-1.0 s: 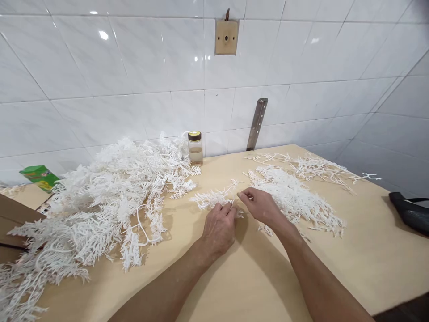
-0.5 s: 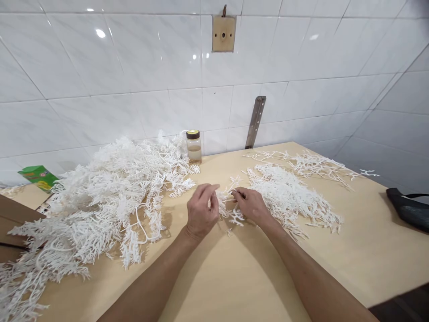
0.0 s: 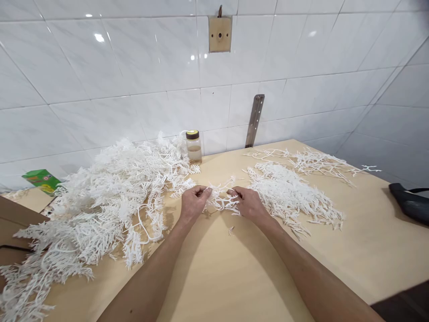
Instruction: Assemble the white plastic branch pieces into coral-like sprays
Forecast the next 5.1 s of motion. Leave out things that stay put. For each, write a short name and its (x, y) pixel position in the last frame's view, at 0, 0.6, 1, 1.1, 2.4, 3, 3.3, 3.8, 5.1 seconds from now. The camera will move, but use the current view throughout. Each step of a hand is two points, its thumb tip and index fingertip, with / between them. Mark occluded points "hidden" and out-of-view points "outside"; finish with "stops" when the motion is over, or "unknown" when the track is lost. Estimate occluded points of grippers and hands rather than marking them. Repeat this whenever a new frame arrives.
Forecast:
white plastic branch sprig: (221, 199) (213, 193) (219, 193) (217, 192) (203, 193) (208, 200) (207, 199) (213, 195) (216, 199)
left hand: (210, 190)/(210, 193) (214, 191)/(206, 192) (215, 190)/(214, 192) (211, 186)/(210, 190) (207, 181)/(207, 188) (217, 205)/(210, 208) (213, 199)/(208, 202) (219, 193)/(217, 197) (219, 199)/(218, 197)
right hand: (231, 192)/(233, 201) (218, 191)/(219, 196) (220, 190)/(224, 196) (221, 188)/(226, 196) (216, 205)/(218, 206) (221, 190)/(221, 192) (222, 190)/(221, 182) (239, 189)/(239, 192) (223, 197)/(223, 197)

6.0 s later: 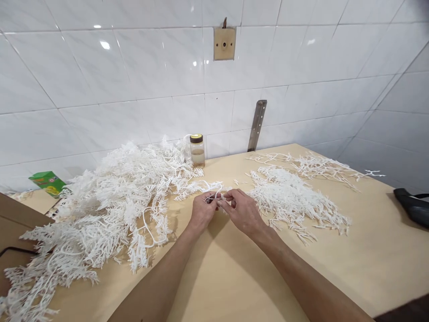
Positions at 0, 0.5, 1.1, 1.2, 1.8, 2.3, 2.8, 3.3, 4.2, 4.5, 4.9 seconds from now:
white plastic branch sprig: (218, 199) (221, 200) (220, 205) (221, 205) (221, 211) (219, 203) (218, 199) (220, 200) (225, 204) stops
left hand: (222, 199)/(222, 197) (223, 200)/(225, 197) (227, 203)/(224, 202) (226, 203)/(221, 207) (230, 208)/(224, 213) (225, 198)/(221, 201) (222, 199)/(217, 197) (218, 196)/(218, 198) (225, 199)/(219, 211) (233, 208)/(225, 211) (233, 210)/(225, 209)
right hand: (222, 200)/(224, 200) (227, 197)/(226, 199) (227, 199)/(225, 199) (226, 199)/(225, 200) (240, 195)/(236, 197) (235, 195)/(235, 200) (253, 192)/(252, 190) (231, 201)/(230, 204) (235, 199)/(232, 200) (236, 200)/(232, 201) (237, 199)/(231, 195)

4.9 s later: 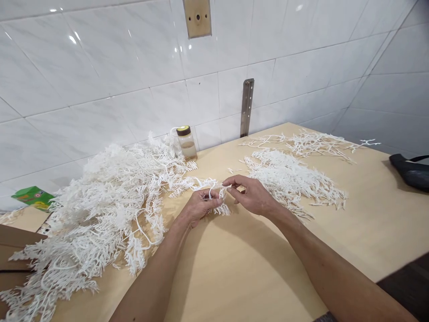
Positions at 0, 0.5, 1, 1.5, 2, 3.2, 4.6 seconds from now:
left hand: (226, 201)/(219, 201) (225, 197)/(220, 201) (225, 197)/(221, 201) (222, 198)/(218, 203) (221, 196)/(218, 200) (224, 196)/(220, 201) (221, 192)/(217, 200)
right hand: (231, 189)/(224, 186) (226, 192)/(225, 196) (228, 191)/(228, 196) (226, 193)/(226, 196) (246, 179)/(243, 179) (225, 193)/(224, 198) (223, 194)/(219, 194)

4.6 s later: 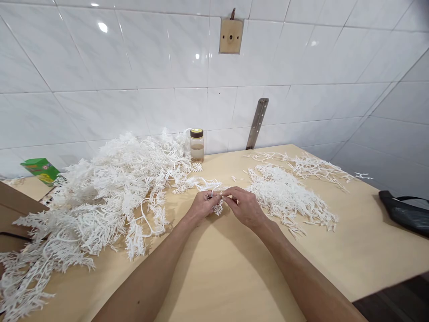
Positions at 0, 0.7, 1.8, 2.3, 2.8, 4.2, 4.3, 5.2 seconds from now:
right hand: (226, 197)/(222, 196) (226, 196)/(226, 199) (225, 196)/(222, 197) (225, 197)/(223, 199) (226, 201)/(225, 204) (221, 200)/(216, 199) (221, 199)/(218, 200) (227, 204)/(226, 207)

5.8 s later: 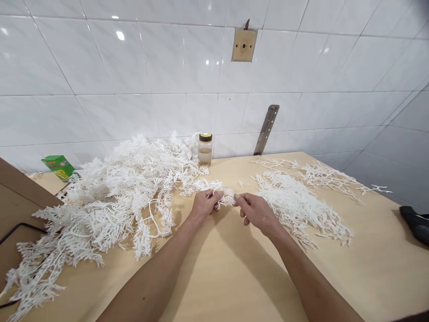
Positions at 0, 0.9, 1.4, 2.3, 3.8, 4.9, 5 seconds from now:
left hand: (226, 192)/(219, 203) (234, 202)/(227, 207) (235, 200)/(226, 207) (236, 199)/(222, 209) (233, 197)/(222, 206) (229, 199)/(223, 208) (229, 200)/(224, 209)
right hand: (236, 197)/(236, 205) (233, 198)/(235, 207) (236, 197)/(236, 205) (238, 200)/(236, 203) (256, 194)/(256, 195) (231, 200)/(236, 211) (229, 203)/(234, 212)

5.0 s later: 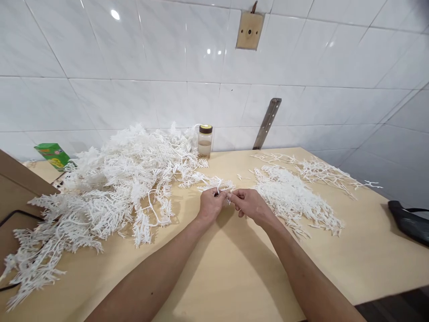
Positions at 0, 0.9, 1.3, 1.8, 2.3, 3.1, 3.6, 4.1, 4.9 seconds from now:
white plastic branch sprig: (224, 195) (224, 194) (225, 193) (222, 191) (225, 191) (220, 190) (222, 191) (219, 184) (229, 198)
left hand: (228, 191)/(222, 200) (227, 191)/(223, 198) (226, 191)/(222, 197) (227, 188)/(224, 195) (229, 191)/(227, 197) (228, 190)/(225, 196) (229, 189)/(225, 196) (228, 185)/(224, 190) (229, 185)/(233, 197)
right hand: (228, 194)/(232, 203) (231, 197)/(231, 202) (231, 198)/(230, 203) (245, 188)/(245, 193) (231, 196)/(229, 200) (249, 188)/(250, 190) (229, 198)/(228, 204) (235, 194)/(234, 198) (259, 183)/(257, 191)

